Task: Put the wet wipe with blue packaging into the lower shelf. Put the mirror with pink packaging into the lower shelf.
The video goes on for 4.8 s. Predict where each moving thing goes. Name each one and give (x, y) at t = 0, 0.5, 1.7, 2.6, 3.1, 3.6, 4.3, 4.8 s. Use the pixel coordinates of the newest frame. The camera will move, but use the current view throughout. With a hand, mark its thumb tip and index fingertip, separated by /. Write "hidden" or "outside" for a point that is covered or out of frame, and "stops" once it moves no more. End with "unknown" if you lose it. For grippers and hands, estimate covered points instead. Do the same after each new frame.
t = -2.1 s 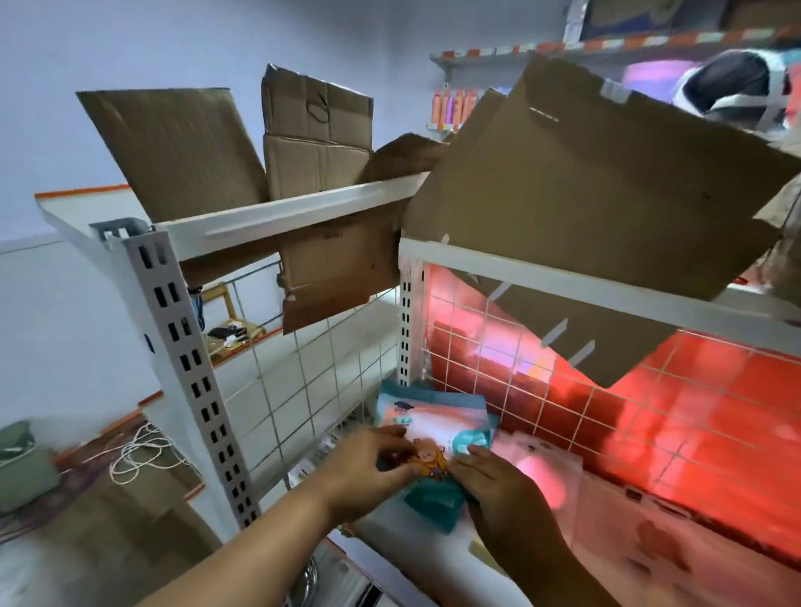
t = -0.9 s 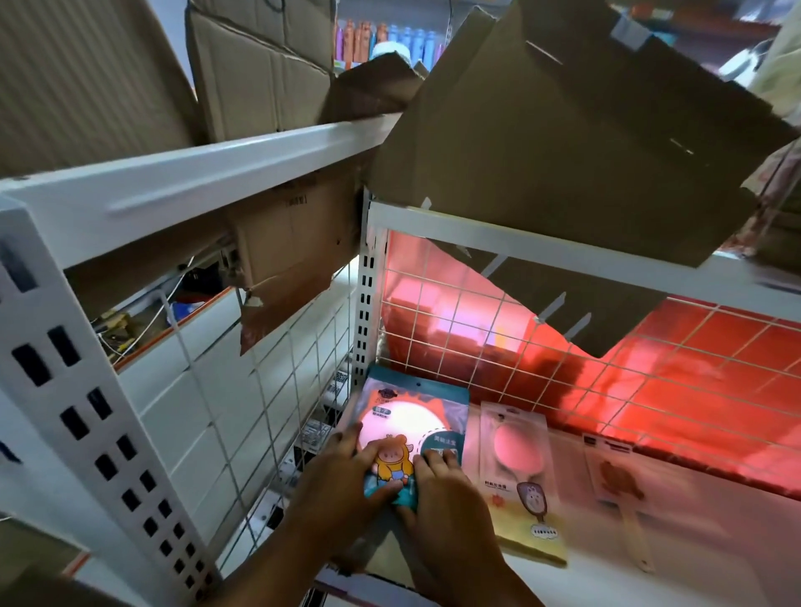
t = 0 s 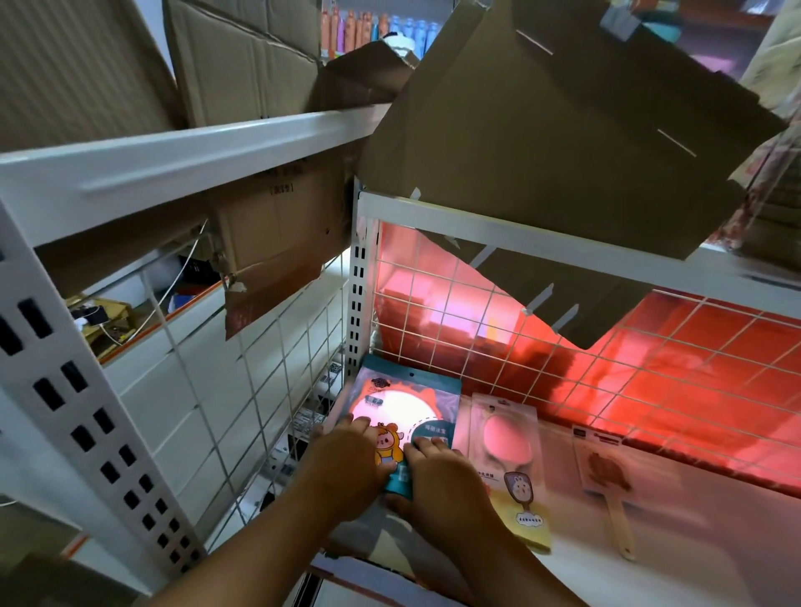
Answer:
left hand: (395, 460)/(375, 429) (400, 479)/(390, 429) unknown
right hand: (379, 494)/(402, 443) (410, 489)/(423, 444) unknown

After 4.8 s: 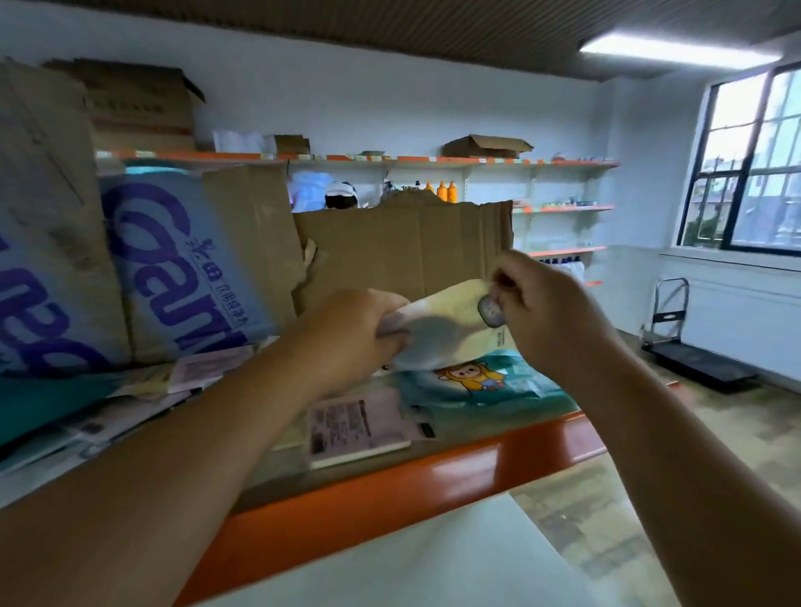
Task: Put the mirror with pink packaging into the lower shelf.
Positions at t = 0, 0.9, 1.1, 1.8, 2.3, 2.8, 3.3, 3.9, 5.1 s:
mirror in pink and yellow packaging: (448, 325) (388, 309) (407, 298) (372, 319) outside hidden hidden hidden hidden
left hand: (412, 335)/(421, 324) (337, 312)/(379, 297) (363, 308)/(383, 296) (314, 305)/(345, 275) outside unknown
right hand: (498, 285)/(502, 297) (406, 336)/(395, 298) (445, 302)/(428, 288) (421, 349)/(380, 313) (18, 465)/outside unknown

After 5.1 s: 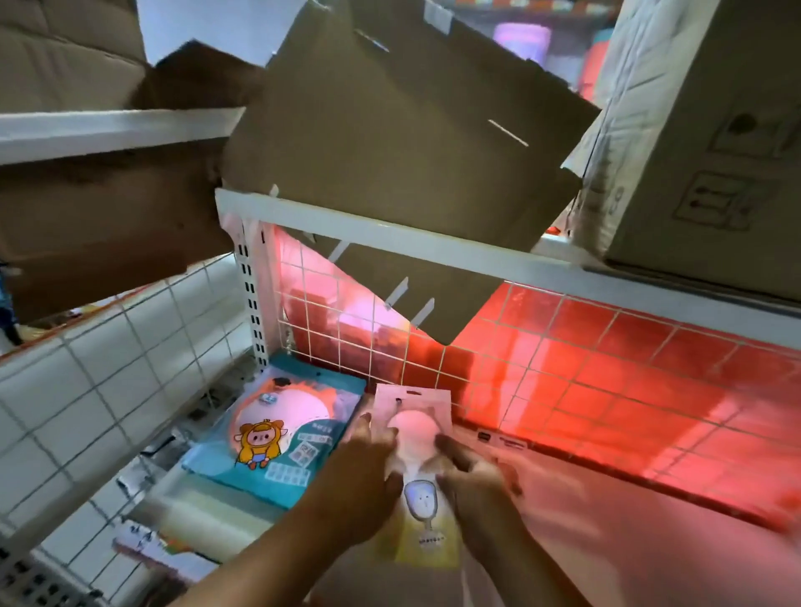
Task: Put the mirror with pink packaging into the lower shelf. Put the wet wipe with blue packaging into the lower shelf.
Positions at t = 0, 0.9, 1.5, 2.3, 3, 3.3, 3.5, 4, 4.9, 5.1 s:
mirror in pink and yellow packaging: (416, 469) (399, 458) (406, 459) (438, 452) (427, 457) hidden hidden hidden hidden hidden
left hand: (401, 465)/(404, 430) (402, 477)/(394, 433) (404, 478)/(396, 441) (449, 474)/(442, 420) unknown
right hand: (437, 479)/(431, 442) (408, 481)/(417, 450) (404, 489)/(416, 462) (450, 475)/(455, 434) (746, 528)/(761, 458) outside unknown

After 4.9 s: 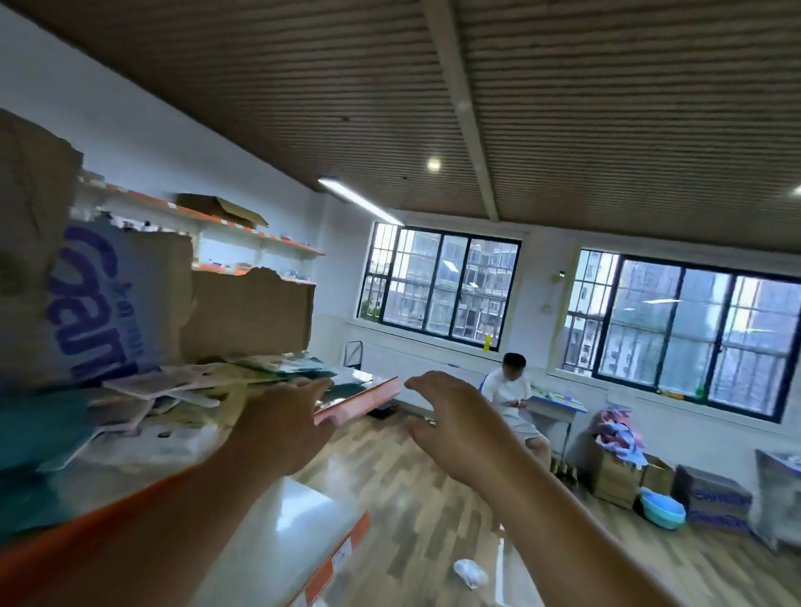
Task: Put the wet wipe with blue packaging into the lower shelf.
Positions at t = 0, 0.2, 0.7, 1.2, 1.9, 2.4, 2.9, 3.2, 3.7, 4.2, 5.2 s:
teal packet with yellow cartoon mirror: (285, 365) (285, 365) (285, 365) (285, 365) (278, 349) (282, 349) (290, 350) (268, 385) (277, 347) (283, 334) (274, 328)
left hand: (344, 410)/(332, 375) (346, 397)/(339, 365) (341, 342)/(337, 317) (315, 372)/(296, 355) (282, 340)/(292, 337) (293, 346)/(308, 340) (326, 352)/(318, 338) (314, 378)/(293, 363) (275, 344)/(288, 335) (282, 336)/(305, 328) (272, 332)/(276, 310)
right hand: (411, 413)/(404, 377) (390, 392)/(386, 362) (345, 343)/(344, 321) (312, 344)/(306, 328) (309, 352)/(297, 342) (308, 351)/(303, 341) (315, 350)/(304, 350) (303, 372)/(291, 368) (310, 344)/(304, 338) (317, 339)/(310, 329) (327, 356)/(304, 329)

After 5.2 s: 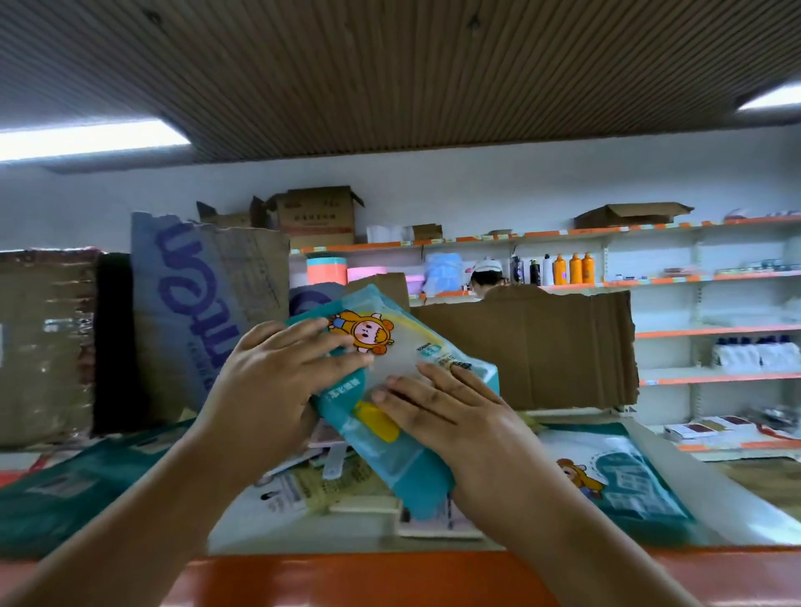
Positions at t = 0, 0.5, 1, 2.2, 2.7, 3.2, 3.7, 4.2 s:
teal packet with yellow cartoon mirror: (390, 382) (149, 438) outside outside outside outside outside outside
left hand: (338, 393)/(360, 358) (70, 417)/(100, 364) outside outside outside outside outside outside
right hand: (438, 446)/(380, 391) outside outside outside outside outside outside outside

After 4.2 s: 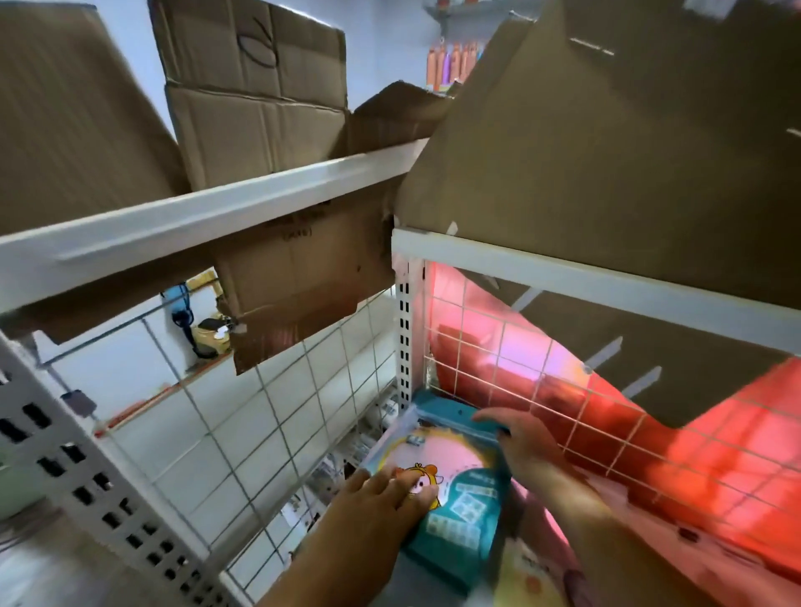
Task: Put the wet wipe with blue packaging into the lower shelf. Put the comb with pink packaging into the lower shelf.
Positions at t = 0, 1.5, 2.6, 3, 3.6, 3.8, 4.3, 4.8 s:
teal packet with yellow cartoon mirror: (441, 482) (435, 481) (409, 483) (382, 500) hidden hidden hidden hidden
left hand: (384, 580)/(426, 515) (443, 574)/(442, 481) (453, 560)/(463, 462) (603, 594)/(612, 471) unknown
right hand: (501, 427)/(471, 419) (438, 476)/(450, 438) (472, 489)/(490, 451) outside/(665, 566) unknown

